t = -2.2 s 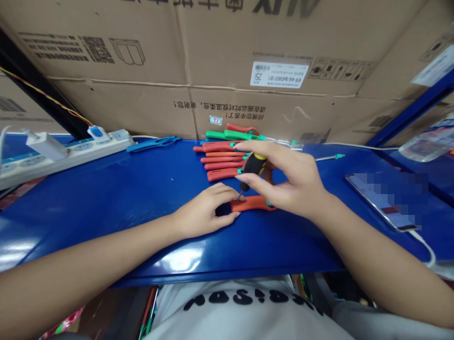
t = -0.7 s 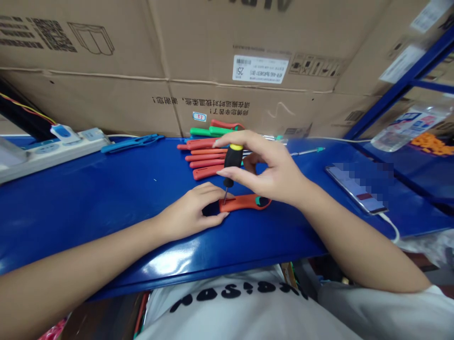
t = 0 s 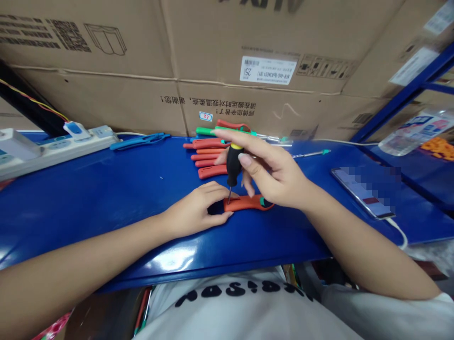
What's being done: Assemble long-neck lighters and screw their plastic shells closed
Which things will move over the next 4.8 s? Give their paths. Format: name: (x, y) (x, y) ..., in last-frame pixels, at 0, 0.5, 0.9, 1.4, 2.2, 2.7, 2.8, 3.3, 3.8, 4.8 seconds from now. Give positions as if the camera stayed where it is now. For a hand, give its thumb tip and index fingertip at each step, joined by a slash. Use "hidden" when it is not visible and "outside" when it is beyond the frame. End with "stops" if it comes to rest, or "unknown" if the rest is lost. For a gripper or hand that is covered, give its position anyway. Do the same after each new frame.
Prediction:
black and yellow screwdriver: (233, 166) (239, 170) (237, 166) (240, 171) (240, 170) (238, 170) (235, 167) (232, 165) (231, 168) (230, 177)
right hand: (241, 161)/(216, 142) (233, 171)/(222, 160) (234, 168)/(223, 153) (234, 175)/(223, 163) (232, 179)/(226, 161) (240, 167)/(226, 156) (247, 155)/(225, 152) (244, 160)/(220, 143) (237, 166)/(219, 153) (237, 173)/(218, 170)

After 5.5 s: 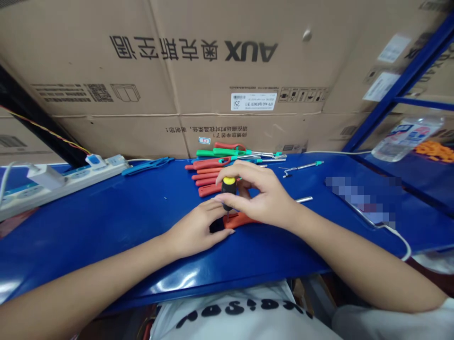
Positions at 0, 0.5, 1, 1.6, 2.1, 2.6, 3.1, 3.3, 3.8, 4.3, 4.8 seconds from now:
black and yellow screwdriver: (228, 194) (286, 139) (282, 158) (273, 178) stops
orange long-neck lighter: (245, 218) (239, 212) (224, 170) stops
blue shell base half: (148, 168) (148, 168) (148, 168) (148, 168) (155, 163) (188, 188) (239, 227) (235, 218) (242, 192) (250, 195) (243, 228)
blue shell cover half: (150, 164) (150, 164) (150, 164) (150, 164) (158, 160) (189, 187) (239, 230) (236, 224) (242, 215) (239, 214) (232, 203)
left hand: (232, 231)/(237, 219) (217, 222)/(225, 208) (209, 175)/(214, 173) (214, 175)/(217, 170) (164, 161)/(163, 153) unknown
right hand: (219, 200)/(217, 187) (275, 142)/(277, 136) (277, 161)/(275, 158) (275, 184)/(269, 178) (266, 181)/(268, 177) (266, 172)/(265, 170) (251, 233)/(244, 222) (253, 231)/(255, 224) (258, 180)/(261, 185) (264, 191)/(273, 195) (255, 212)/(269, 210)

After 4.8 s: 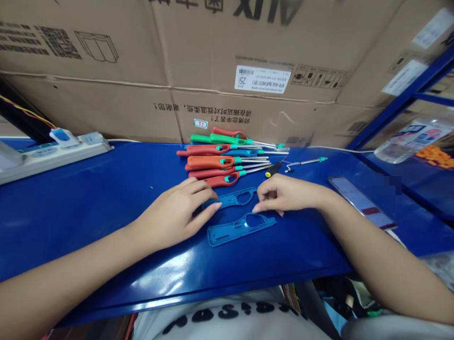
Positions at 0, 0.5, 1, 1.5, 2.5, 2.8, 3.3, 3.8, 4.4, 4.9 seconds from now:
blue shell base half: (240, 229) (243, 236) (216, 218) (213, 218) (214, 216) (215, 217) (215, 218) (217, 218) stops
blue shell cover half: (229, 199) (213, 196) stops
metal lighter neck with wires: (306, 162) (305, 164) (294, 152) (253, 174) (246, 214) stops
left hand: (220, 208)/(218, 206) (219, 227)/(228, 223) (188, 218)/(210, 216) (211, 204)/(205, 188) (206, 209)/(215, 210) (205, 210)/(210, 213) (206, 211)/(208, 215) (209, 213)/(212, 217) (208, 216)/(210, 222) (213, 219)/(210, 221)
right hand: (255, 211)/(270, 209) (310, 167)/(306, 163) (303, 159)/(301, 155) (261, 182)/(259, 180) (251, 216)/(247, 217) (249, 212)/(247, 218) (247, 214)/(247, 220) (249, 211)/(251, 217) (252, 212)/(252, 218) (253, 212)/(255, 219)

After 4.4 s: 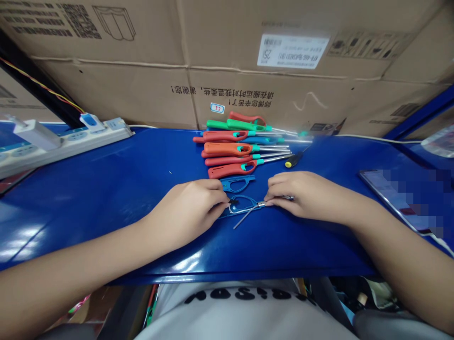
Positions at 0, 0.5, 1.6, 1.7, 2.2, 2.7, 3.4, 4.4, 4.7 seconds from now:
left hand: (225, 202)/(227, 209) (230, 205)/(227, 208) (227, 223)/(223, 217) (223, 223)/(223, 215) (227, 214)/(238, 201) (230, 212)/(229, 211) (231, 212)/(243, 201) (231, 211)/(243, 209) (229, 211)/(243, 210)
right hand: (271, 201)/(270, 208) (272, 202)/(273, 209) (273, 201)/(272, 209) (273, 201)/(272, 209) (267, 208)/(273, 206) (260, 206)/(255, 204) (262, 210)/(256, 205) (257, 202)/(258, 202) (257, 203)/(258, 203)

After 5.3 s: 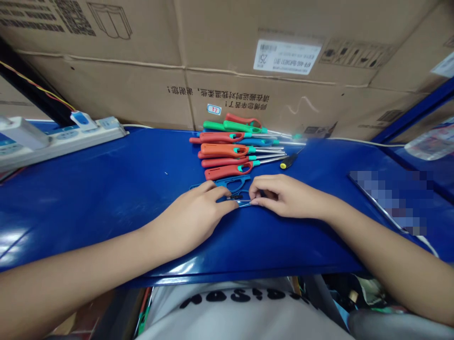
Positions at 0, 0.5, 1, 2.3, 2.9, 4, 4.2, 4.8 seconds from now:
blue shell base half: (238, 201) (228, 201) (241, 200) (238, 203) (241, 203) (236, 204) (236, 205) (233, 208)
metal lighter neck with wires: (260, 201) (265, 201) (278, 202) stops
small green plastic trigger: hidden hidden hidden (328, 145) (278, 178) (264, 188) (263, 189) (245, 202)
left hand: (225, 210)/(238, 209) (211, 185)/(212, 176) (236, 210)/(242, 202) (227, 211)/(234, 216) (238, 213)/(238, 212) (239, 213)/(237, 200) (234, 214)/(237, 200) (233, 217)/(237, 204)
right hand: (254, 203)/(254, 203) (255, 212)/(256, 211) (270, 167)/(264, 166) (320, 149)/(317, 145) (270, 175)/(277, 183) (270, 195)/(275, 194) (269, 196)/(272, 192) (254, 206)/(255, 206)

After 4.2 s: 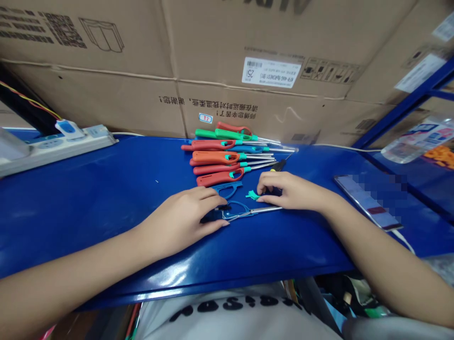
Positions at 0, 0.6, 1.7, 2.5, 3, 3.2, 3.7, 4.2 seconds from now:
small green plastic trigger: (253, 195) (234, 209) (228, 212) (230, 216) stops
clear lighter fuel tank: hidden hidden hidden (292, 142) (300, 144) (285, 137) (223, 194) (220, 203)
left hand: (225, 222)/(229, 207) (225, 224)/(228, 211) (225, 224)/(225, 210) (227, 234)/(233, 214) (218, 222)/(236, 210) (218, 222)/(236, 212) (231, 197)/(235, 199) (229, 197)/(229, 213)
right hand: (260, 202)/(262, 198) (245, 212)/(246, 212) (245, 217)/(244, 220) (296, 149)/(288, 148) (307, 152)/(306, 152) (289, 147)/(291, 147) (230, 210)/(233, 206) (238, 195)/(238, 190)

